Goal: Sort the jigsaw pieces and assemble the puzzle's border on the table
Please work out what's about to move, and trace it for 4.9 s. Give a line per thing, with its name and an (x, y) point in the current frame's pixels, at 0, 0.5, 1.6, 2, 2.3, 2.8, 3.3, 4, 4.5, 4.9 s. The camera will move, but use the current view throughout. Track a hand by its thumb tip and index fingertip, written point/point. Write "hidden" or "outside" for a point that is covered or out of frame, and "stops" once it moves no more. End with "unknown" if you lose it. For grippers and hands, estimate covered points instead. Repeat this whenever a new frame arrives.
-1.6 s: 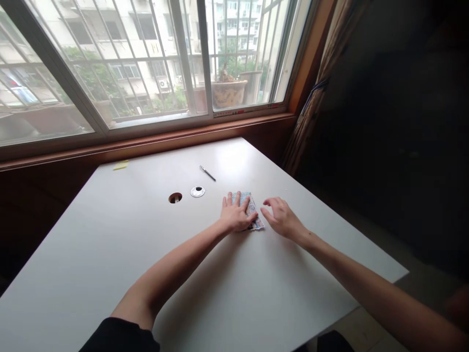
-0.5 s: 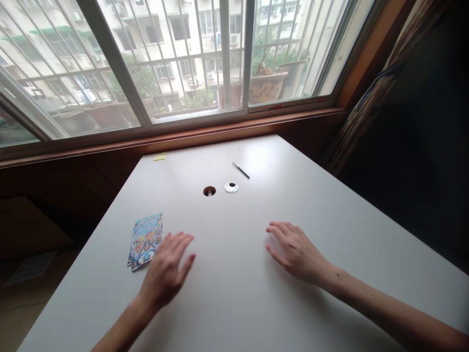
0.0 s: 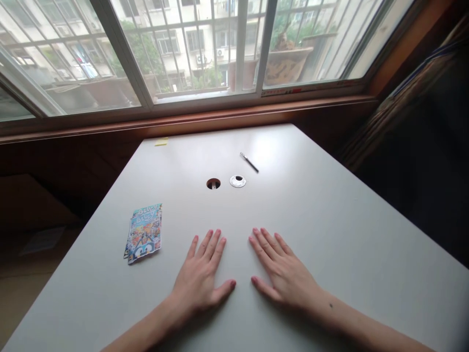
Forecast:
puzzle picture sheet: (145, 233) (145, 233) (253, 287) (272, 252) (261, 239) (197, 217) (229, 208) (247, 201) (251, 204) (251, 204)
jigsaw puzzle (bunch of pieces): (141, 236) (141, 236) (141, 236) (148, 227) (146, 228) (147, 232) (146, 234) (165, 254) (178, 268) (180, 268)
left hand: (234, 282)/(228, 238) (206, 259)/(208, 237) (252, 337)/(251, 305) (157, 226)/(154, 212) (163, 232)/(162, 214) (159, 234)/(163, 218) (158, 235)/(162, 220) (177, 254)/(180, 230) (184, 271)/(175, 239) (186, 266)/(185, 240)
right hand: (256, 275)/(250, 239) (264, 269)/(253, 242) (257, 275)/(255, 259) (274, 239)/(279, 214) (264, 234)/(260, 224) (202, 217)/(196, 207) (234, 207)/(229, 203) (245, 209)/(241, 207) (189, 259)/(190, 237) (192, 256)/(187, 238)

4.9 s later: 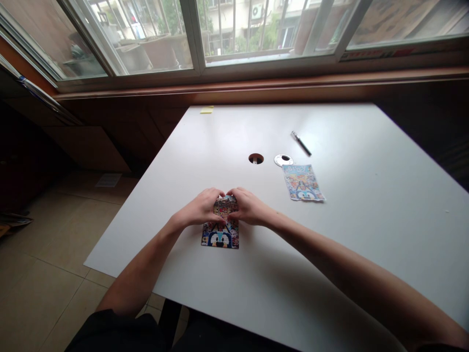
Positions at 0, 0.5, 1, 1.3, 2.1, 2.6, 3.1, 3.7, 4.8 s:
jigsaw puzzle (bunch of pieces): (221, 221) (218, 222) (218, 215) (219, 211) (215, 210) (217, 204) (212, 193) (213, 194) (209, 206)
left hand: (226, 221)/(226, 201) (212, 201)/(218, 201) (217, 233)/(216, 207) (219, 221)/(215, 209) (206, 227)/(219, 197) (226, 220)/(228, 191) (211, 185)/(216, 185) (223, 202)/(220, 188) (208, 214)/(215, 201)
right hand: (230, 215)/(228, 199) (236, 198)/(229, 195) (222, 232)/(222, 204) (223, 220)/(222, 207) (235, 222)/(228, 207) (236, 198)/(229, 194) (229, 206)/(227, 206) (235, 211)/(234, 212) (216, 205)/(214, 197)

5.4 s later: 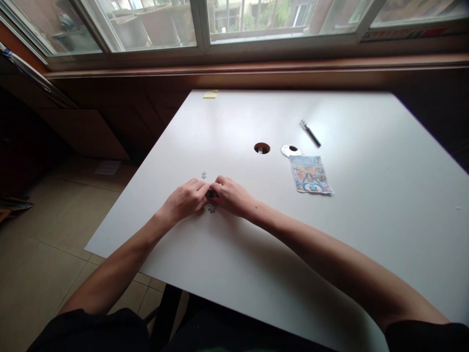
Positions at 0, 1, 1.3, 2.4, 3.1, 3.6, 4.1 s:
jigsaw puzzle (bunch of pieces): (211, 197) (245, 202) (227, 194) (227, 194) (235, 191) (222, 187) (221, 187)
teal jigsaw edge piece: hidden (266, 204) (270, 208) (243, 232) (268, 235) (287, 223) (287, 223)
left hand: (206, 195)/(209, 194) (245, 203)/(250, 204) (269, 207)/(270, 207) (240, 227)/(244, 230) (240, 202)/(244, 203) (222, 188)/(226, 179) (227, 186)/(227, 181)
right hand: (213, 195)/(214, 195) (268, 203)/(269, 202) (273, 206)/(272, 206) (254, 210)/(252, 211) (279, 235)/(273, 235) (265, 198)/(258, 198) (231, 184)/(228, 184)

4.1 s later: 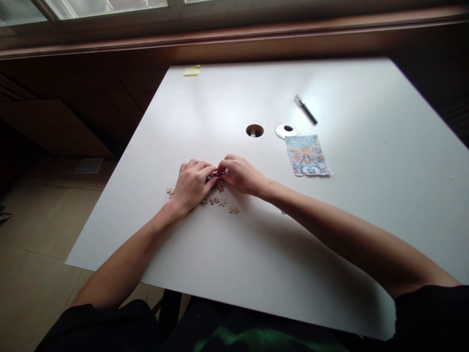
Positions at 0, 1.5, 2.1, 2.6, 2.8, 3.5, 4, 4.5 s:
jigsaw puzzle (bunch of pieces): (211, 179) (198, 180) stops
dark purple jigsaw piece: hidden (248, 205) (299, 200) (296, 201) (295, 201) (290, 202) stops
blue and orange jigsaw piece: hidden hidden hidden hidden hidden (211, 201) (222, 208) (262, 217)
left hand: (218, 177)/(217, 172) (243, 204)/(253, 203) (288, 194)/(284, 197) (220, 207)/(220, 205) (219, 200)/(218, 203) (191, 212)/(190, 209) (190, 205)/(185, 209) (188, 216)/(190, 214)
right hand: (222, 175)/(219, 176) (299, 194)/(296, 195) (303, 203)/(297, 202) (275, 198)/(270, 200) (253, 203)/(250, 205) (215, 202)/(216, 202) (225, 206)/(227, 211) (232, 202)/(226, 204)

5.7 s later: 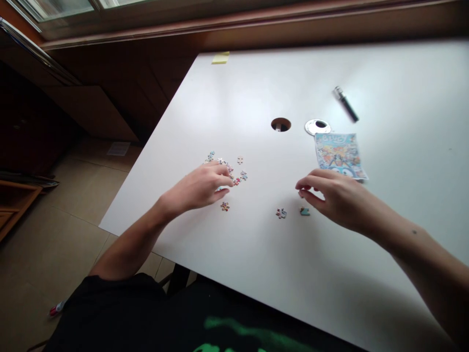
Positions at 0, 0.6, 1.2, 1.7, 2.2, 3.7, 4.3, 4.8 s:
light blue patterned jigsaw piece: (220, 190) (230, 196) (276, 201) (297, 196) stops
turquoise jigsaw piece: hidden hidden hidden hidden hidden hidden (197, 183) (248, 191)
left hand: (233, 191)/(234, 194) (224, 196)/(225, 199) (228, 201)/(236, 200) (191, 185)/(191, 176) (194, 187)/(199, 189) (194, 180)/(195, 184) (197, 184)/(196, 183) (248, 190)/(248, 192)
right hand: (302, 192)/(297, 194) (262, 200)/(259, 199) (279, 199)/(271, 198) (296, 191)/(290, 191) (282, 198)/(278, 197) (293, 198)/(286, 199) (322, 194)/(317, 192) (333, 188)/(330, 186)

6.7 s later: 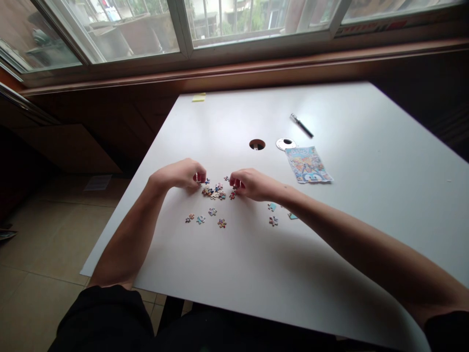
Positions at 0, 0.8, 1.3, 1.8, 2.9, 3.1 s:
dark multicolored jigsaw piece: (236, 186) (252, 178) (280, 192) hidden hidden hidden
dark blue jigsaw piece: hidden hidden hidden (224, 178) (241, 186) (244, 186)
left hand: (196, 186)/(202, 185) (211, 184)/(214, 185) (208, 190)/(209, 191) (230, 181)/(226, 180) (243, 189)/(241, 192) (233, 187)/(235, 189)
right hand: (238, 191)/(231, 188) (255, 176)/(250, 177) (284, 190)/(280, 191) (254, 178)/(245, 174) (243, 188)/(244, 183) (249, 188)/(246, 183)

